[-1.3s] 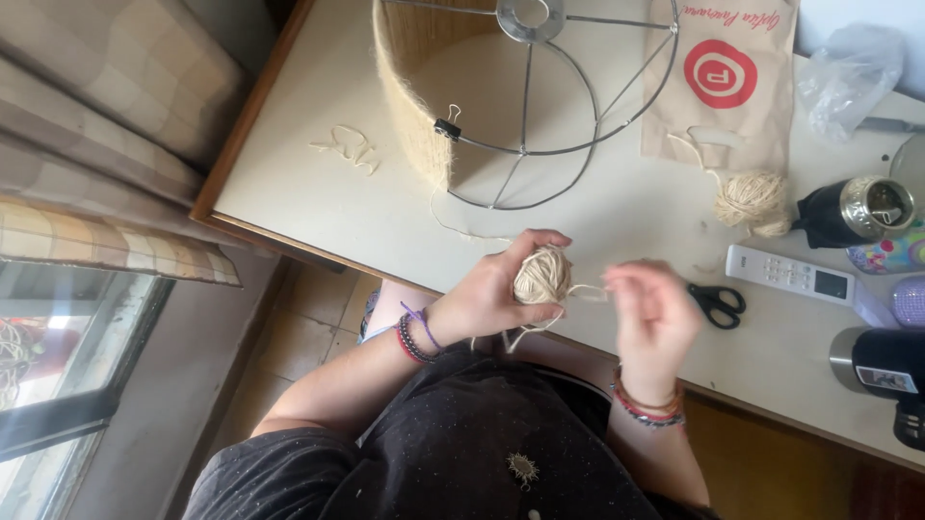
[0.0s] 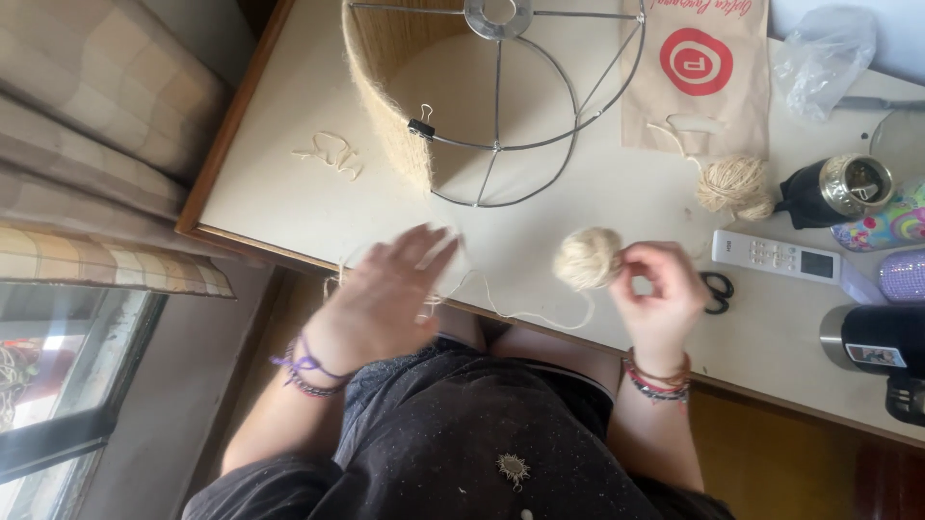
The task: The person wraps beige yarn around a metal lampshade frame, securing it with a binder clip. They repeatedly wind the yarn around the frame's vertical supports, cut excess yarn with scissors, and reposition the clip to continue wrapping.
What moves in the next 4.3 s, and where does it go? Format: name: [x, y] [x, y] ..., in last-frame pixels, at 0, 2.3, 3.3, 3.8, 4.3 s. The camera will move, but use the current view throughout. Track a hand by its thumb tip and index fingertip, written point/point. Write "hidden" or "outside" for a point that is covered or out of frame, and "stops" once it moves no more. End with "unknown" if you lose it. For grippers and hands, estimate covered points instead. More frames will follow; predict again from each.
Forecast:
wire lampshade frame partly wrapped in yarn: [480, 79] [480, 79] [480, 79] [480, 79] [500, 62]
small ball of beige yarn: [588, 259] [674, 231] [653, 222] [566, 219] [566, 219]
black binder clip: [422, 127] [422, 127] [422, 127] [422, 127] [460, 125]
left hand: [443, 317]/[461, 237] [350, 208]/[350, 212] [428, 275]/[420, 281] [526, 227]/[523, 162] [462, 205]/[450, 180]
right hand: [627, 260]/[630, 256] [696, 248]/[726, 242] [682, 236]/[709, 235] [619, 213]/[629, 209] [472, 138]/[487, 102]

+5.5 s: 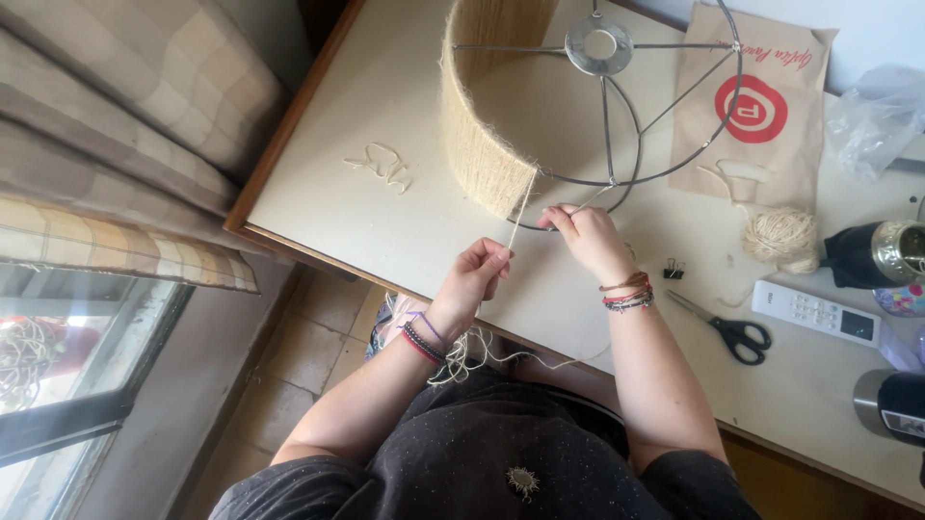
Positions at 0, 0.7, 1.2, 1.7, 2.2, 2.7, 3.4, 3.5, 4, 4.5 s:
wire lampshade frame partly wrapped in yarn: [575, 104] [583, 122] [605, 126] [611, 129] [629, 128] [622, 134] [620, 128] [626, 127] [622, 132] [631, 130]
left hand: [506, 249]/[509, 254] [542, 256]/[542, 257] [548, 267]/[536, 291] [502, 260]/[481, 263] [660, 108]/[627, 113] [682, 82]/[614, 124] [577, 324]/[579, 332] [545, 290]/[558, 307] [564, 291]/[560, 286] [563, 283]/[559, 289]
right hand: [546, 205]/[542, 224] [598, 197]/[572, 230] [574, 262]/[562, 255] [587, 275]/[557, 244] [608, 260]/[585, 190] [712, 127]/[668, 47] [760, 114]/[709, 69] [764, 113]/[711, 70] [749, 132]/[731, 133] [697, 195]/[688, 198]

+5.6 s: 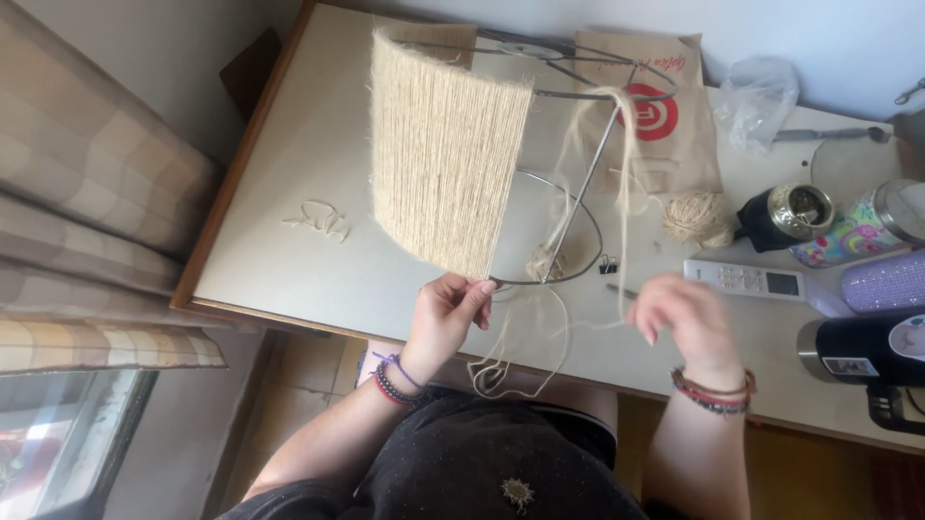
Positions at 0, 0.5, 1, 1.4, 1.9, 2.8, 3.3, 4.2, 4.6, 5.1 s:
left hand: [491, 281]/[492, 297] [491, 281]/[490, 298] [488, 271]/[486, 291] [491, 272]/[487, 297] [497, 274]/[491, 304] [493, 273]/[487, 302] [484, 275]/[481, 308] [463, 322]/[451, 295] [520, 83]/[507, 82] [519, 88]/[482, 127]
right hand: [662, 303]/[650, 319] [629, 162]/[652, 132] [670, 283]/[670, 292] [615, 187]/[633, 160] [678, 138]/[653, 138] [558, 265]/[559, 254] [487, 269]/[483, 262] [490, 265]/[496, 275] [512, 237]/[507, 243] [531, 85]/[545, 109]

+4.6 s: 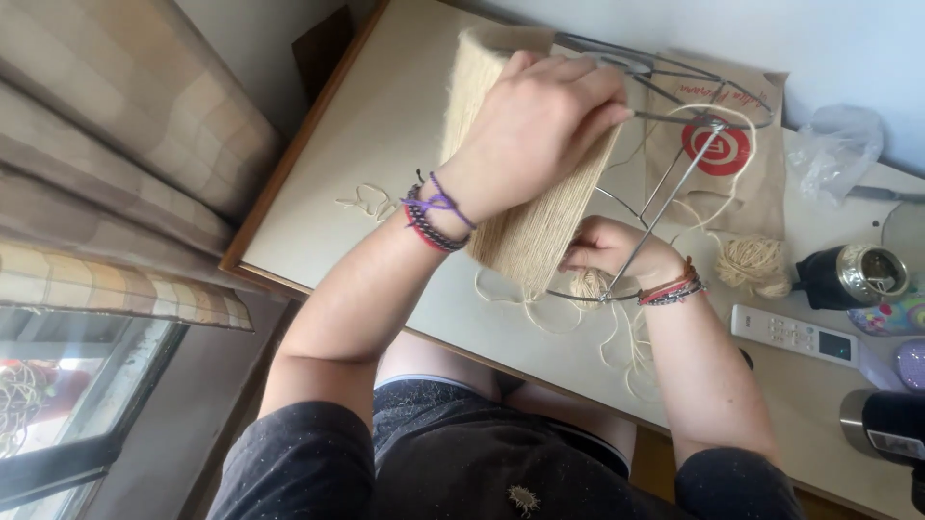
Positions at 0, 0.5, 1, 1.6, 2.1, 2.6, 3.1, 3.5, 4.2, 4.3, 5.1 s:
wire lampshade frame partly wrapped in yarn: [590, 159] [587, 161] [578, 162] [591, 147] [598, 149] [591, 155] [578, 147] [573, 157] [568, 146] [566, 144] [571, 153]
left hand: [627, 109]/[610, 105] [617, 111]/[565, 143] [624, 107]/[599, 137] [581, 322]/[587, 324] [550, 287]/[549, 286] [549, 290]/[551, 303] [541, 275]/[547, 291] [542, 280]/[548, 296] [539, 274]/[547, 288] [538, 272]/[546, 285] [541, 281]/[547, 293]
right hand: [563, 255]/[555, 259] [620, 107]/[628, 133] [664, 184]/[647, 186] [673, 190]/[651, 206] [679, 187]/[661, 194] [640, 219]/[633, 212] [651, 374]/[639, 355] [747, 230]/[722, 246] [719, 360]/[706, 352] [649, 349]/[637, 349] [900, 310]/[909, 267]

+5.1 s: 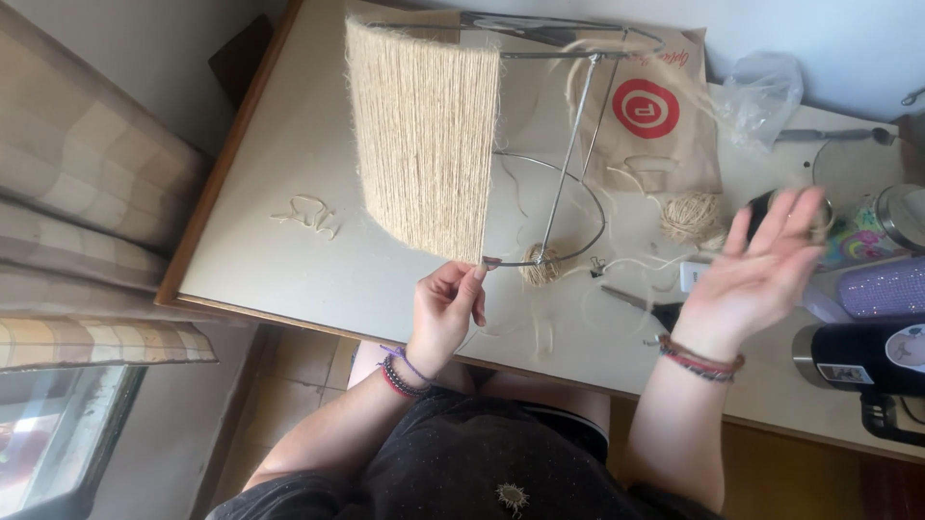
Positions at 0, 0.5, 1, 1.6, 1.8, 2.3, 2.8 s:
wire lampshade frame partly wrapped in yarn: [488, 137] [496, 137] [495, 137] [504, 133] [498, 140] [474, 145] [469, 147]
left hand: [481, 270]/[490, 280] [485, 269]/[494, 282] [485, 268]/[483, 291] [478, 229]/[478, 247] [411, 261]/[404, 274] [482, 132]/[470, 142] [487, 120]/[483, 145]
right hand: [814, 246]/[818, 203] [636, 271]/[660, 263] [514, 276]/[502, 232] [515, 266]/[491, 245] [524, 267]/[498, 239] [510, 196]/[512, 126] [572, 133]/[480, 64]

